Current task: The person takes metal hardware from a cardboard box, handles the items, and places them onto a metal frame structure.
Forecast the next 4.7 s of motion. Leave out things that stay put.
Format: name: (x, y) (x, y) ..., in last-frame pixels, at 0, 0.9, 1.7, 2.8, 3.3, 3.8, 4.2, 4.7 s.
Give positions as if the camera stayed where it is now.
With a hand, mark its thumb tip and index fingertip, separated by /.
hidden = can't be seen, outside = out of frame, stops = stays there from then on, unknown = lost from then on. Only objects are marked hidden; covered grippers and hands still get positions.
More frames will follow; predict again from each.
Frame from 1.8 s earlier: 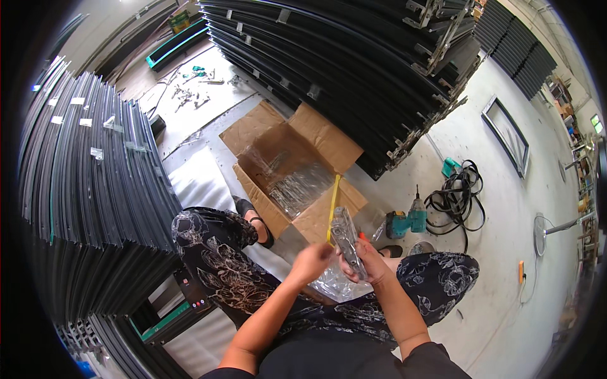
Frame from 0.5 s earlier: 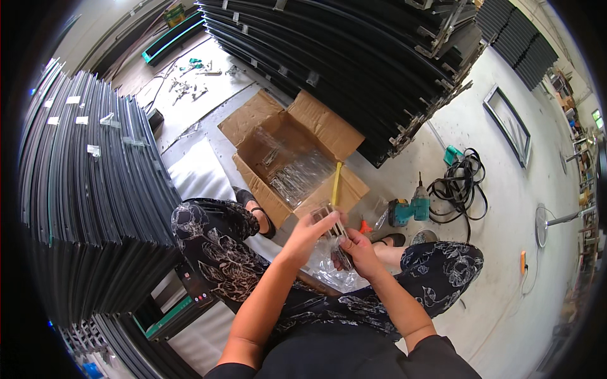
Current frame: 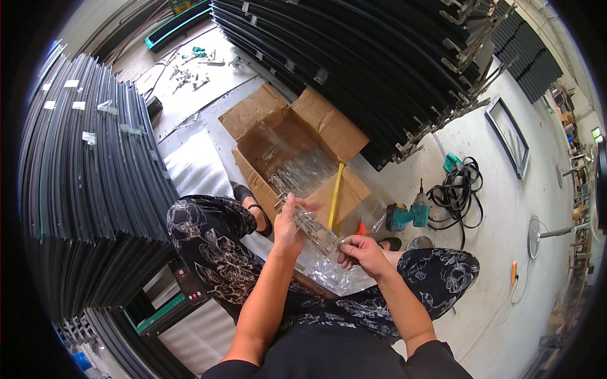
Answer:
folding metal hinge: (313, 226) (321, 214) (365, 207) (367, 220) (338, 239) (349, 216) (216, 63) hidden
folding metal hinge: (309, 229) (309, 243) (336, 229) (323, 251) (321, 245) (322, 246) (328, 241) (328, 236)
left hand: (290, 193)/(302, 200) (314, 200)/(322, 204) (343, 235)/(339, 228) (328, 212)/(338, 209) (322, 202)/(329, 207) (310, 215)/(313, 219) (314, 209)/(320, 215) (315, 203)/(321, 208)
right hand: (344, 242)/(341, 247) (331, 230)/(332, 214) (384, 214)/(381, 208) (374, 216)/(371, 220) (330, 241)/(334, 225) (344, 212)/(345, 214) (221, 81)/(222, 78) (337, 215)/(337, 208)

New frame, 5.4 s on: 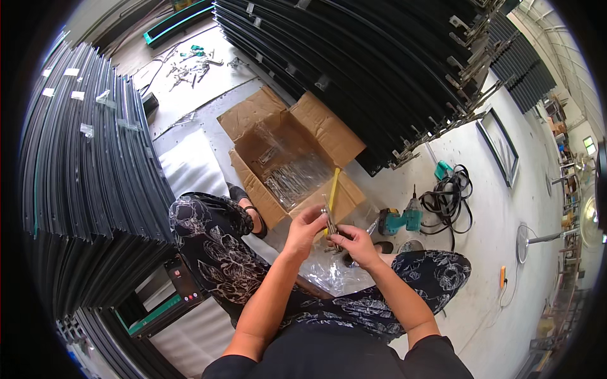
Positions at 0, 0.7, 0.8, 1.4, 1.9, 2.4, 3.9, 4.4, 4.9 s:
folding metal hinge: (331, 229) (333, 240) (326, 242) (316, 252) (328, 251) (325, 254) (386, 185) (388, 176) (395, 169)
left hand: (324, 212)/(326, 203) (329, 216)/(331, 212) (321, 211)/(321, 210) (319, 212)/(323, 213) (318, 212)/(317, 212) (312, 215)/(313, 218) (326, 218)/(325, 217) (328, 220)/(327, 219) (332, 221)/(334, 220)
right hand: (333, 234)/(331, 230) (340, 213)/(342, 211) (333, 223)/(336, 218) (320, 267)/(320, 242) (324, 259)/(327, 246) (323, 263)/(324, 254) (382, 185)/(385, 186) (388, 174)/(392, 177) (398, 167)/(405, 170)

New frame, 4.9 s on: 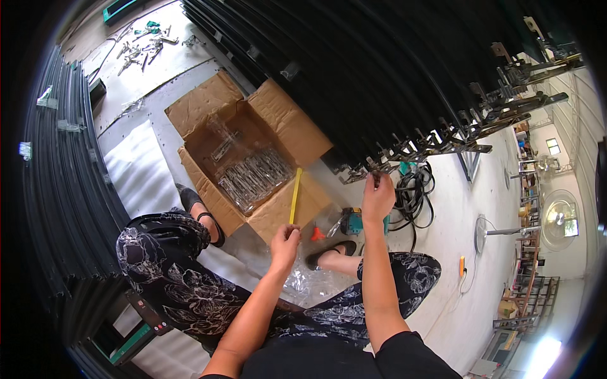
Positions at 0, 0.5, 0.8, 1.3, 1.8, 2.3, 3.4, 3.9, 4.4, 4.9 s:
folding metal hinge: (366, 174) (364, 174) (353, 189) (349, 184) (350, 177) hidden hidden hidden hidden hidden
plastic-wrapped pack of metal hinges: hidden hidden hidden hidden hidden hidden (238, 164) (306, 238) (324, 263) (315, 274)
left hand: (296, 229)/(297, 226) (295, 228)/(296, 227) (298, 229)/(299, 228) (296, 230)/(298, 228) (296, 233)/(298, 232) (315, 248)/(312, 245) (306, 237)/(304, 236) (267, 206)/(290, 198) (301, 236)/(312, 229) (291, 230)/(299, 231)
right hand: (370, 173)/(376, 176) (371, 173)/(375, 178) (353, 191)/(358, 194) (339, 186)/(343, 185) (346, 178)/(343, 181) (274, 188)/(274, 187) (245, 164)/(241, 162) (336, 250)/(310, 220) (329, 264)/(319, 260) (330, 272)/(305, 284)

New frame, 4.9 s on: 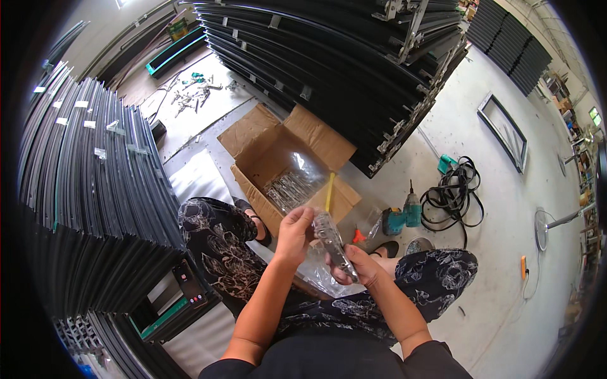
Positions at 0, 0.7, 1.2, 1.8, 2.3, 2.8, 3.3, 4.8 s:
plastic-wrapped pack of metal hinges: (334, 246) (340, 230) (345, 230) (343, 233) (349, 235) (350, 237) (370, 216) (358, 231)
left hand: (310, 206)/(318, 207) (321, 186)/(329, 185) (336, 190)/(344, 193) (336, 195)/(340, 194) (350, 195)/(350, 193) (357, 206)/(349, 191) (379, 211)/(365, 191) (354, 206)/(353, 188)
right hand: (346, 243)/(326, 258) (351, 228)/(328, 238) (351, 226)/(328, 233) (350, 230)/(329, 235) (355, 228)/(339, 233) (356, 232)/(342, 238) (375, 221)/(364, 219) (366, 230)/(353, 233)

